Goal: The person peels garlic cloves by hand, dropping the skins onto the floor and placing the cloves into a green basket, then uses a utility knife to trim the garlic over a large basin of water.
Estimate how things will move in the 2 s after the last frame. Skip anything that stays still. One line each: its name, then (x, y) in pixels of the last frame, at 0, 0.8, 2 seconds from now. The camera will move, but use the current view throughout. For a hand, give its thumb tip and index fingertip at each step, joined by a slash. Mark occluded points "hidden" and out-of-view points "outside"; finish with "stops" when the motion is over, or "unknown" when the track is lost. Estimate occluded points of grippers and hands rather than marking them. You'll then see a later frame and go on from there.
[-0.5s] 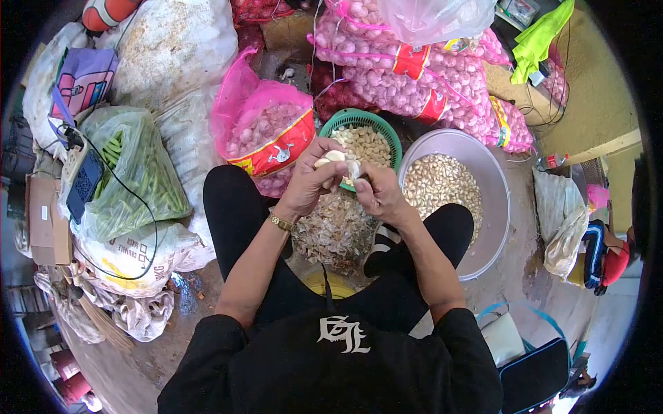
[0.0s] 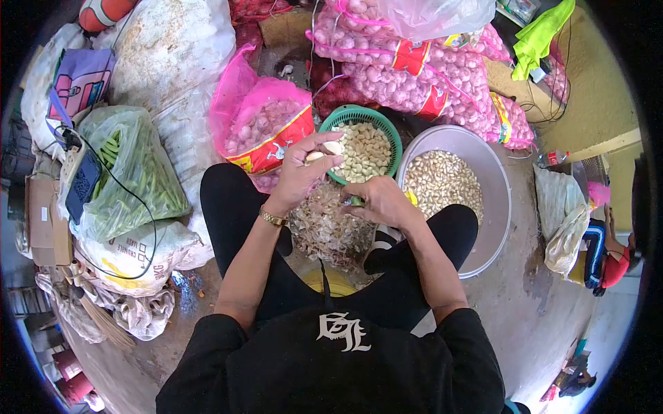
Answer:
yellow-green utility knife: (379, 199) (377, 170) (377, 164)
right hand: (346, 211)/(351, 196) (349, 162)/(357, 154) (350, 150)/(346, 149)

